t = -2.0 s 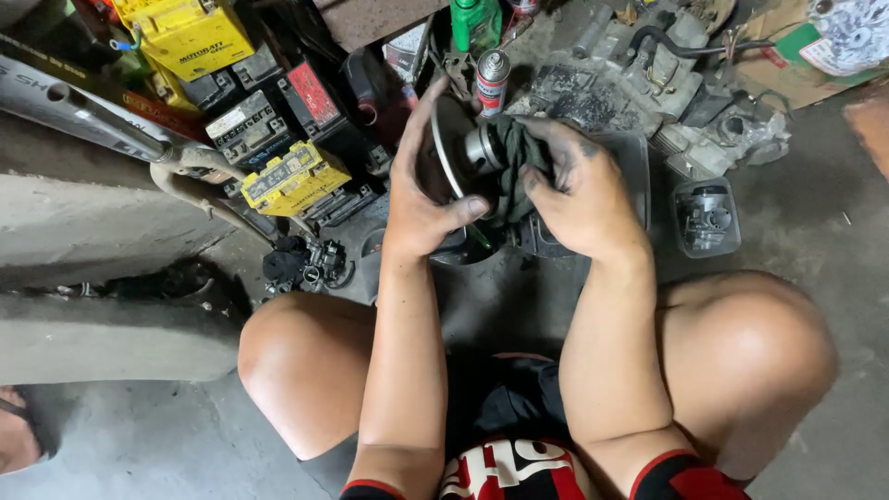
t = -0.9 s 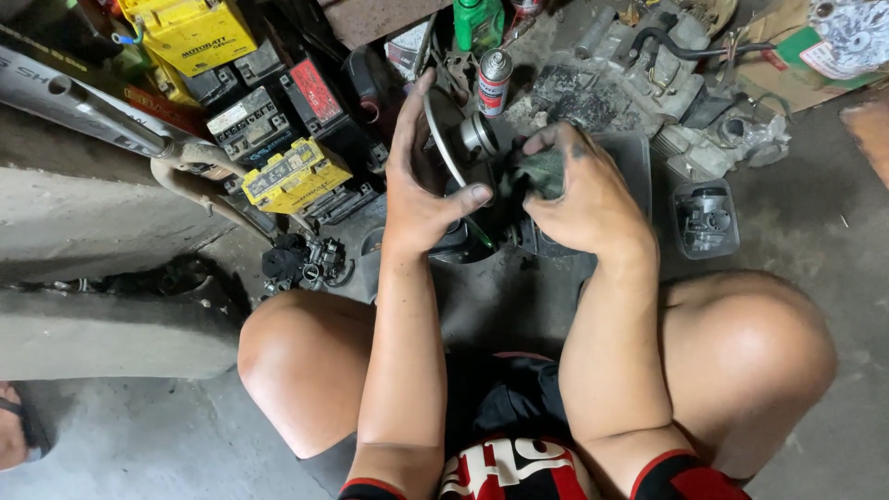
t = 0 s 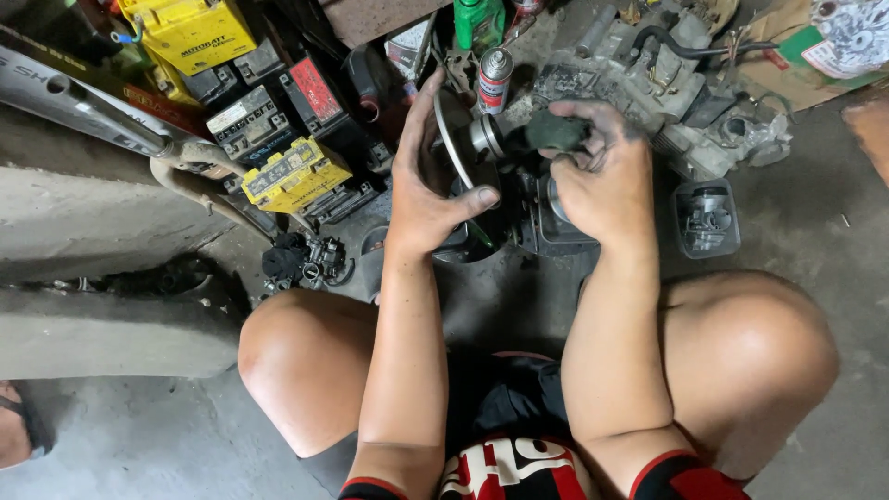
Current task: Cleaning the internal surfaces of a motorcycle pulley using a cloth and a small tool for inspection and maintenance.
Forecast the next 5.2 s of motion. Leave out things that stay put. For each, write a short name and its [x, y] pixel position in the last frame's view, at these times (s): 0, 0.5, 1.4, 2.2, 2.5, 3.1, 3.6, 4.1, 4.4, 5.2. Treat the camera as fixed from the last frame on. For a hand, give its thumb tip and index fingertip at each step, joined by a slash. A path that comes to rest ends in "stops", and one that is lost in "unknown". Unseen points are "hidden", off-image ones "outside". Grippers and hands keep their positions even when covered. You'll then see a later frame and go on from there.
steel pulley half with hub: [461, 143] [467, 146] [475, 147] [479, 152] [477, 167] [497, 176] [499, 182] [511, 180] [502, 181] [510, 178]
dark green cloth: [551, 135] [556, 138] [531, 135] [521, 165] [523, 173] [537, 203] [536, 209] [546, 214] [538, 215] [544, 211]
left hand: [502, 198]/[439, 84] [508, 199]/[447, 85] [506, 205]/[457, 90] [510, 212]/[470, 93] [489, 221]/[486, 106] [514, 245]/[499, 115] [506, 253]/[509, 121] [523, 255]/[520, 121] [509, 251]/[511, 126] [523, 254]/[514, 115]
right hand: [565, 163]/[557, 110] [590, 140]/[586, 108] [540, 146]/[556, 81] [547, 158]/[546, 86] [520, 188]/[548, 80] [528, 184]/[529, 158] [531, 199]/[533, 165] [536, 189]/[554, 177] [539, 200]/[541, 169] [524, 184]/[519, 162]

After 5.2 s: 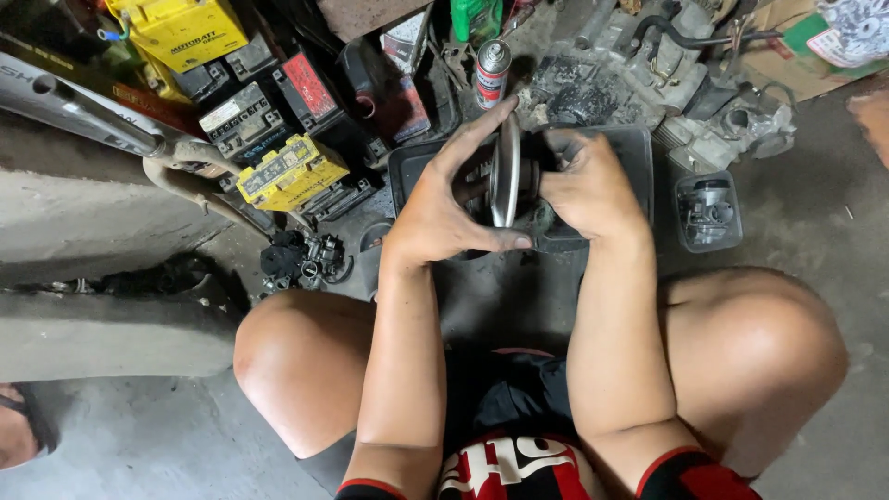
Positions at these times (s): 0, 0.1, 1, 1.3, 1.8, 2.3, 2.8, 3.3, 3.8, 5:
steel pulley half with hub: [507, 172] [513, 176] [485, 163] [488, 169] [499, 166] [496, 168] [490, 164] [501, 169] [509, 170] [452, 144]
dark green cloth: [543, 206] [548, 225] [519, 163] [521, 187] [530, 166] [530, 200] [520, 158] [535, 225] [545, 229] [508, 178]
left hand: [521, 250]/[511, 108] [528, 254]/[518, 113] [498, 216]/[489, 129] [513, 245]/[492, 115] [525, 245]/[509, 108] [528, 250]/[505, 108] [507, 190]/[498, 99] [536, 235]/[511, 110] [542, 228]/[525, 113] [455, 170]/[452, 85]
right hand: [522, 178]/[517, 156] [549, 184]/[529, 154] [514, 175]/[505, 150] [506, 177]/[517, 149] [515, 169]/[519, 145] [514, 176]/[522, 147] [522, 183]/[517, 149] [517, 176]/[514, 150] [513, 183]/[527, 159] [518, 168]/[525, 148]

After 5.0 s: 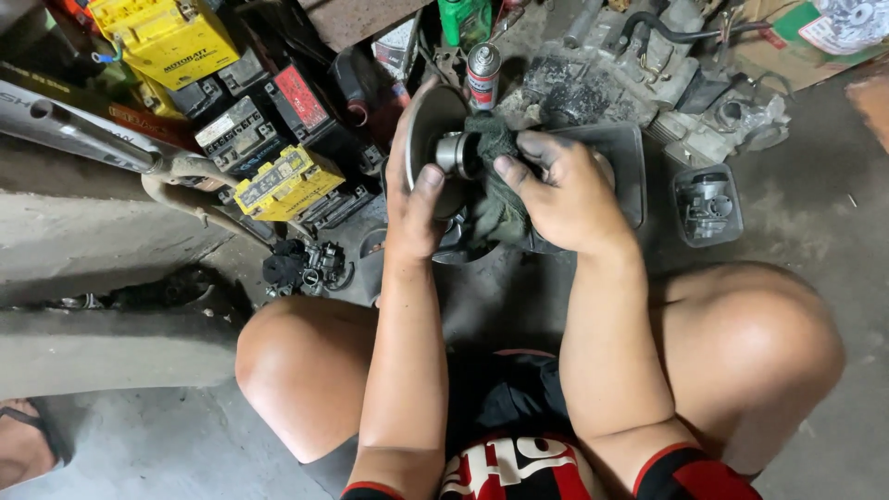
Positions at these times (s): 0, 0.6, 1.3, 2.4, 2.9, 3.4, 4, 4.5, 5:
steel pulley half with hub: [438, 150] [450, 161] [461, 166] [458, 150] [485, 158] [511, 169] [508, 123] [463, 158] [440, 152]
dark green cloth: [497, 181] [500, 187] [491, 138] [484, 205] [538, 159] [542, 138] [578, 120] [543, 153] [505, 162]
left hand: [441, 175]/[436, 91] [474, 201]/[448, 98] [471, 193]/[479, 110] [468, 199]/[465, 98] [500, 193]/[444, 84] [527, 214]/[479, 82] [533, 200]/[419, 73] [502, 248]/[426, 78] [479, 231]/[417, 79]
right hand: [507, 170]/[513, 150] [510, 161]/[502, 142] [508, 152]/[496, 123] [497, 195]/[481, 186] [512, 189]/[510, 160] [533, 151]/[560, 125] [580, 118]/[580, 95] [550, 148]/[542, 134] [502, 168]/[518, 185]

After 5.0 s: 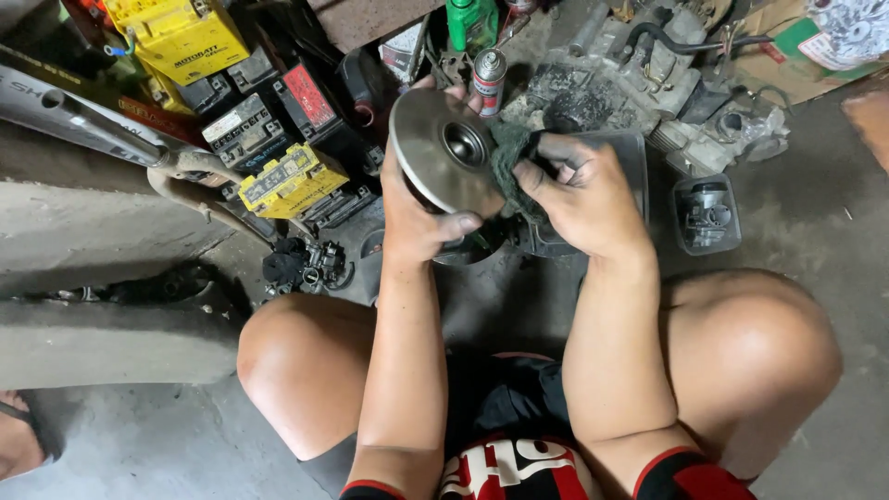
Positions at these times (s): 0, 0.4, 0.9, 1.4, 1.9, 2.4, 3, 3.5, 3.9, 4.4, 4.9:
steel pulley half with hub: [449, 153] [473, 156] [502, 176] [513, 197] [469, 148] [472, 152] [496, 179] [474, 166] [474, 178] [486, 184] [487, 187]
dark green cloth: [513, 164] [510, 179] [533, 152] [532, 121] [516, 163] [504, 186] [529, 149] [524, 185] [513, 169] [501, 177] [523, 162]
left hand: [486, 231]/[428, 80] [506, 230]/[468, 106] [537, 241]/[499, 123] [524, 276]/[517, 144] [503, 214]/[452, 88] [509, 233]/[461, 87] [510, 251]/[499, 107] [486, 234]/[470, 99] [473, 233]/[477, 136] [490, 242]/[495, 133] [497, 246]/[494, 135]
right hand: [509, 170]/[525, 187] [493, 196]/[512, 162] [517, 165]/[530, 141] [539, 131]/[542, 149] [531, 161]/[531, 147] [520, 198]/[526, 178] [540, 150]/[545, 131] [520, 179]/[536, 155] [503, 163]/[511, 145] [498, 168]/[501, 150] [535, 147]/[536, 137]

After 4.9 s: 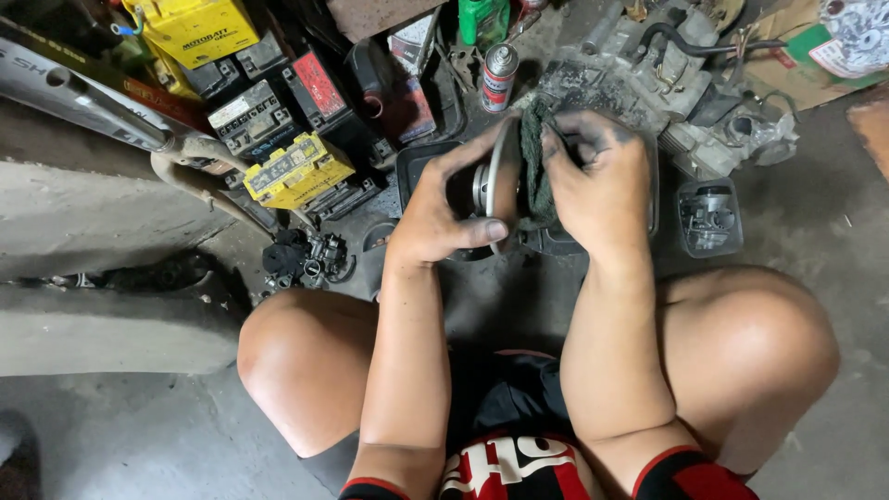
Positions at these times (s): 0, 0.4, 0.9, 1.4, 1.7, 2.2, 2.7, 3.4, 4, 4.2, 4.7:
steel pulley half with hub: [503, 183] [476, 152] [468, 136] [435, 177] [420, 180] [444, 158] [443, 158] [458, 135] [446, 156] [433, 150] [444, 146]
dark green cloth: [538, 160] [526, 174] [525, 219] [551, 165] [541, 151] [526, 182] [517, 200] [502, 199] [525, 177] [529, 160] [523, 152]
left hand: [511, 244]/[511, 131] [471, 207]/[452, 81] [481, 181]/[437, 75] [372, 229]/[440, 81] [352, 233]/[426, 81] [401, 244]/[439, 95] [426, 215]/[425, 82] [477, 176]/[414, 78] [410, 185]/[415, 89] [398, 180]/[404, 94] [406, 176]/[412, 106]
right hand: [551, 145]/[552, 135] [543, 157]/[543, 138] [534, 211]/[535, 190] [586, 139]/[583, 116] [550, 143]/[553, 135] [526, 161]/[534, 151] [525, 181]/[536, 172] [499, 199]/[522, 178] [546, 146]/[547, 132] [545, 139]/[547, 122] [507, 167]/[515, 161]

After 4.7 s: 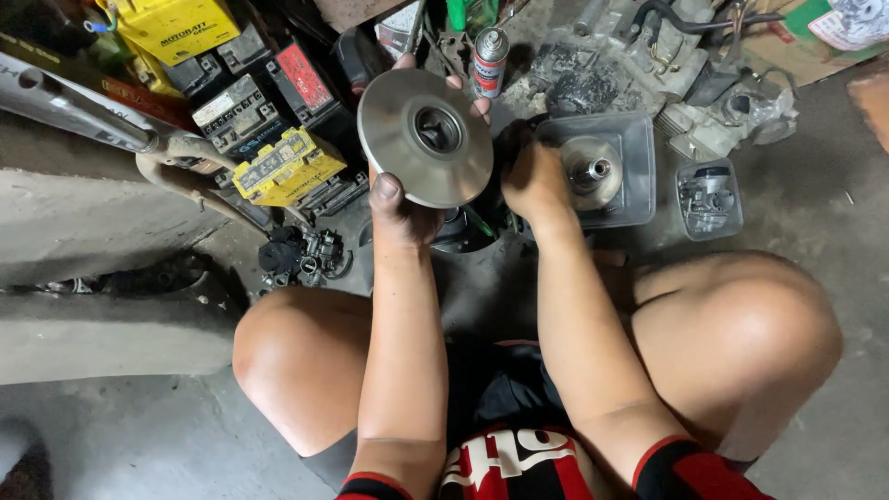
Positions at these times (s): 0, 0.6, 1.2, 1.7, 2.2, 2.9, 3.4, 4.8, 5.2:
steel pulley half with hub: [426, 137] [429, 138] [448, 132] [524, 161] [547, 150] [585, 136] [597, 129] [401, 136] [439, 153]
left hand: [389, 170]/[392, 97] [403, 178]/[408, 64] [455, 175]/[413, 65] [531, 200]/[498, 77] [474, 133]/[441, 83] [501, 184]/[506, 105] [569, 228]/[507, 70] [351, 173]/[407, 69] [390, 194]/[462, 76]
right hand: [499, 157]/[507, 150] [495, 175]/[493, 160] [517, 119]/[521, 154] [552, 143]/[527, 97] [580, 146]/[545, 81] [658, 126]/[570, 59] [658, 164]/[578, 48] [523, 172]/[521, 152] [512, 170]/[515, 172]

